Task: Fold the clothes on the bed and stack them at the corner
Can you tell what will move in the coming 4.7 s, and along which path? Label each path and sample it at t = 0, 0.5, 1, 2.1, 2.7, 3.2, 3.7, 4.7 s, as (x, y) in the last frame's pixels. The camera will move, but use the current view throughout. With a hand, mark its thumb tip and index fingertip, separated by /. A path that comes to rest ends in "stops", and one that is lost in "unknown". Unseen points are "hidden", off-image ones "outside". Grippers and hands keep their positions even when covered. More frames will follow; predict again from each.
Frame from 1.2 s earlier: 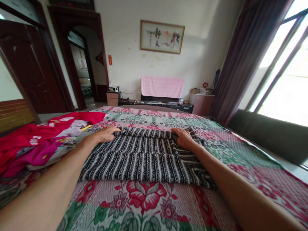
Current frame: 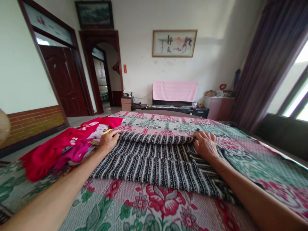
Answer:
black and white striped sweater: (158, 160) (158, 161) (158, 160) (159, 160) (159, 161) (158, 158) (158, 159) (164, 158)
right hand: (196, 140)/(192, 137) (189, 145)/(189, 143) (195, 144)/(190, 144) (199, 147)/(192, 147) (206, 150)/(208, 154) (192, 135)/(190, 131) (201, 133)/(197, 130) (128, 149)/(125, 142)

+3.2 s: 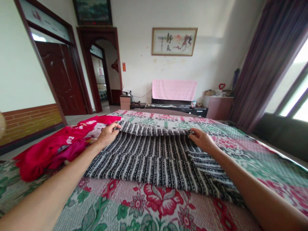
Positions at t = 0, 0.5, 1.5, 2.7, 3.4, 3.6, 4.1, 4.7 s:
black and white striped sweater: (156, 157) (156, 158) (162, 157) (162, 159) stops
left hand: (118, 131)/(120, 128) (115, 132)/(117, 128) (117, 143)/(118, 134) (114, 133)/(111, 134) (116, 144)/(112, 146) (116, 135)/(114, 139) (113, 139)/(111, 143) (114, 142)/(110, 145)
right hand: (191, 134)/(189, 130) (199, 132)/(196, 129) (126, 148)/(123, 141) (126, 144)/(119, 143) (154, 146)/(150, 147) (152, 144)/(149, 144) (150, 146)/(145, 145) (148, 149)/(144, 147)

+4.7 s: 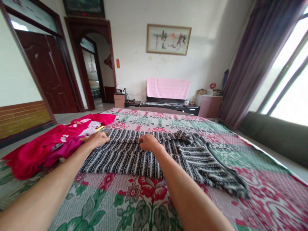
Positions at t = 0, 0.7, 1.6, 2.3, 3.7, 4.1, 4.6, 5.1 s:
left hand: (109, 139)/(106, 142) (147, 142)/(148, 139) (155, 147)/(155, 142) stops
right hand: (143, 145)/(138, 143) (170, 149)/(165, 149) (170, 150)/(165, 150) (196, 141)/(192, 137) (209, 135)/(208, 133) (202, 135)/(201, 130) (190, 141)/(186, 139) (183, 147)/(179, 145)

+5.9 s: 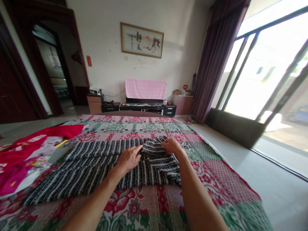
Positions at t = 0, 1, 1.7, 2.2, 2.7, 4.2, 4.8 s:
left hand: (139, 154)/(143, 145) (136, 153)/(138, 153) (136, 153)/(140, 151) (142, 155)/(149, 149) (142, 152)/(148, 146) (140, 155)/(144, 149) (141, 155)/(144, 150)
right hand: (162, 145)/(163, 148) (164, 147)/(163, 143) (166, 145)/(164, 144) (165, 145)/(160, 143) (164, 139)/(165, 134) (158, 144)/(159, 139) (158, 146)/(160, 141)

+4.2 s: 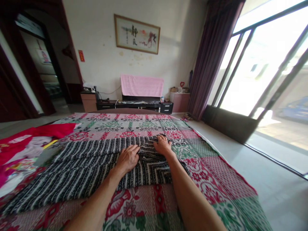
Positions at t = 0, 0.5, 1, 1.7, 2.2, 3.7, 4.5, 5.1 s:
black and white striped sweater: (116, 162) (116, 163) (118, 163) (116, 162) (118, 162) (123, 161) (119, 162) (132, 160)
left hand: (136, 154)/(140, 147) (136, 154)/(140, 148) (116, 157)/(118, 150) (96, 165)/(98, 158) (96, 165)/(98, 159) (55, 157)/(47, 168) (59, 158)/(61, 161) (91, 156)/(91, 156)
right hand: (155, 142)/(155, 137) (154, 143)/(157, 139) (155, 144)/(156, 141) (129, 163)/(130, 158) (129, 163)/(130, 158) (130, 160)/(129, 153) (85, 152)/(80, 150) (98, 139)/(97, 140)

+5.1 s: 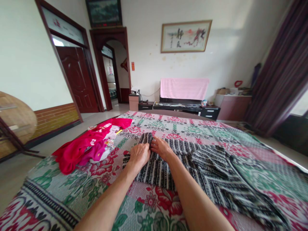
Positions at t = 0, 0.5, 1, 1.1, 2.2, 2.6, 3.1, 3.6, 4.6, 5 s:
black and white striped sweater: (185, 166) (186, 166) (186, 166) (186, 166) (201, 169) stops
left hand: (149, 149)/(148, 149) (150, 151)/(152, 153) (146, 168)/(136, 168) (144, 170)/(138, 169) (162, 165)/(160, 167) (166, 166)/(163, 168) (170, 167)/(168, 169) (165, 154)/(162, 150) (156, 156)/(151, 149) (153, 164)/(148, 163)
right hand: (154, 136)/(151, 137) (152, 140)/(151, 138) (147, 146)/(142, 143) (146, 147)/(141, 144) (165, 146)/(160, 144) (170, 148)/(164, 146) (173, 148)/(168, 148) (172, 142)/(169, 138) (170, 142)/(169, 139) (171, 144)/(170, 141)

